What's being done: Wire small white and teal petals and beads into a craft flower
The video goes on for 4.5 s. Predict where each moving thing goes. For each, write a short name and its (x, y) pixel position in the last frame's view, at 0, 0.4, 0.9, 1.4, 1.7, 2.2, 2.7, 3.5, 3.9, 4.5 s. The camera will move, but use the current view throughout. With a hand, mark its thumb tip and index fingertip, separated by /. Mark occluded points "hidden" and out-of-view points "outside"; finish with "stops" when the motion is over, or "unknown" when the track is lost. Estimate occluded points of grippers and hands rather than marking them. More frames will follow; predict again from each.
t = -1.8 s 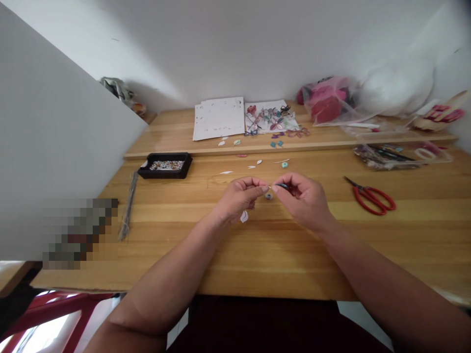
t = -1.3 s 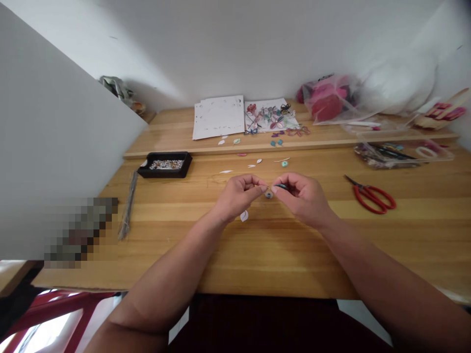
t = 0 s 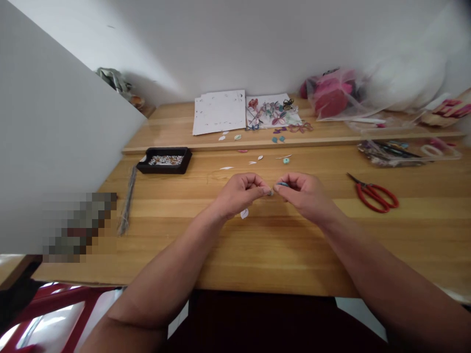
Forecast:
left hand: (274, 189)/(265, 192) (273, 186)/(265, 190) (272, 188)/(270, 192) (270, 180)/(263, 185) (269, 183)/(264, 182) (265, 189)/(268, 189) (273, 184)/(268, 189) (265, 189)/(271, 191) (270, 188)/(267, 191) (270, 186)/(263, 189)

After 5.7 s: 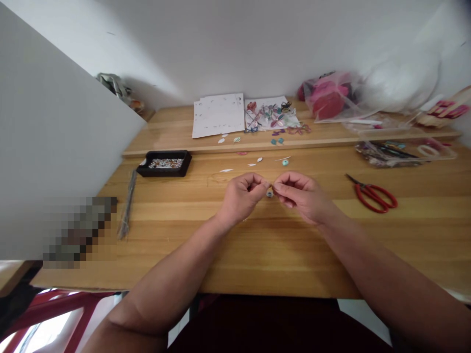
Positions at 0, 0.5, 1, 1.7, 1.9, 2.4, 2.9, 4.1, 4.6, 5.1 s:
left hand: (272, 182)/(266, 189) (271, 183)/(264, 188) (271, 184)/(267, 188) (272, 187)/(268, 191) (274, 184)/(266, 190) (272, 185)/(267, 189) (275, 186)/(265, 190) (273, 182)/(261, 189) (265, 179)/(267, 185) (266, 179)/(265, 173)
right hand: (273, 186)/(279, 190) (275, 185)/(278, 191) (273, 181)/(274, 193) (275, 187)/(281, 189) (273, 186)/(279, 189) (274, 185)/(276, 190) (273, 185)/(275, 188) (274, 188)/(269, 180) (276, 178)/(276, 182) (276, 180)/(278, 178)

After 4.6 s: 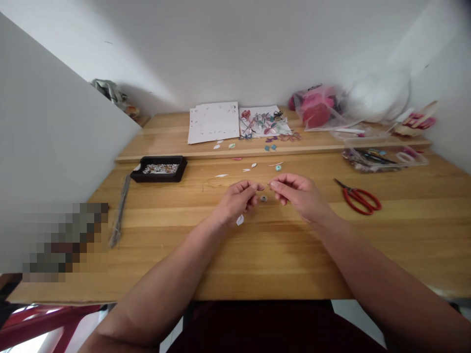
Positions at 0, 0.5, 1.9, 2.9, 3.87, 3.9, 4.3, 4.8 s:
red-handled scissors: (358, 198) (358, 198) (358, 198) hidden (311, 226) (310, 226) (310, 223) (304, 218)
left hand: (259, 184)/(262, 190) (260, 183)/(259, 177) (271, 192)/(267, 195) (264, 185)/(263, 186) (273, 192)/(270, 193) (274, 192)/(270, 194) (275, 196)/(271, 197) (276, 198)/(272, 199)

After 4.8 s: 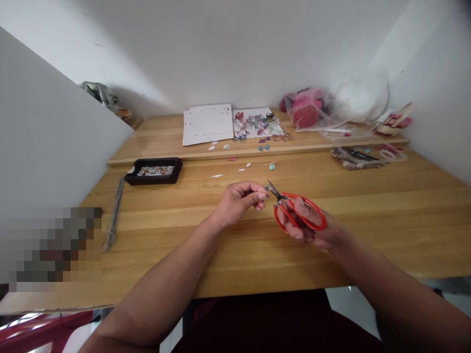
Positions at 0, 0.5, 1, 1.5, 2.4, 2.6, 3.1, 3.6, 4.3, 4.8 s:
red-handled scissors: (296, 212) (310, 200) (335, 192) stops
teal wired petal piece: (266, 189) (261, 184) (258, 183) (265, 193) (268, 190) (267, 194) (268, 193) (269, 191) (269, 187) (265, 187)
left hand: (270, 194)/(266, 196) (263, 187)/(260, 188) (261, 184)/(252, 178) (269, 192)/(262, 190) (271, 195)/(265, 200) (271, 198)/(265, 202) (271, 196)/(262, 202) (272, 196)/(263, 200) (270, 190)/(266, 198) (268, 194)/(262, 198)
right hand: (294, 199)/(282, 222) (301, 193)/(297, 206) (334, 193)/(339, 197) (268, 191)/(262, 202) (270, 186)/(274, 191) (267, 188)/(273, 194) (267, 186)/(276, 195) (269, 185)/(278, 193) (269, 182)/(279, 188) (267, 182)/(276, 191)

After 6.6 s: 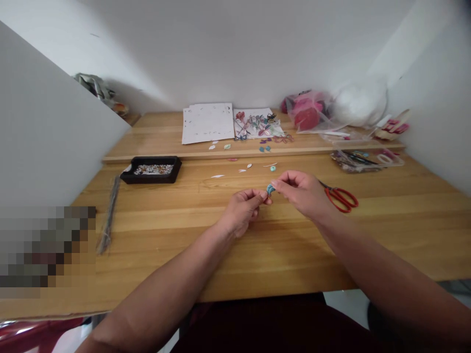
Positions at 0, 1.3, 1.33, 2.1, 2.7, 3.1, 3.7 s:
right hand: (271, 181)/(279, 190) (270, 183)/(272, 187) (269, 183)/(272, 188) (266, 183)/(272, 191) (272, 186)/(265, 184) (273, 185)/(276, 190) (276, 181)/(280, 188)

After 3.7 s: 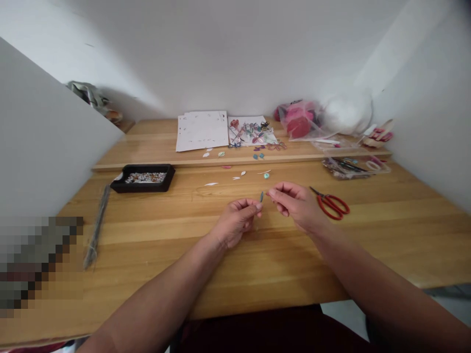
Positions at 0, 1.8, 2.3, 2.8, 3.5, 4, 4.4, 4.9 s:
teal wired petal piece: (262, 197) (266, 156) (266, 156) (266, 156) (266, 156) hidden hidden hidden
small bobbin of gold thread: hidden hidden (254, 206) (287, 211) hidden hidden hidden hidden
left hand: (266, 203)/(260, 209) (260, 199)/(256, 207) (242, 183)/(243, 191) (234, 182)/(235, 190) unknown

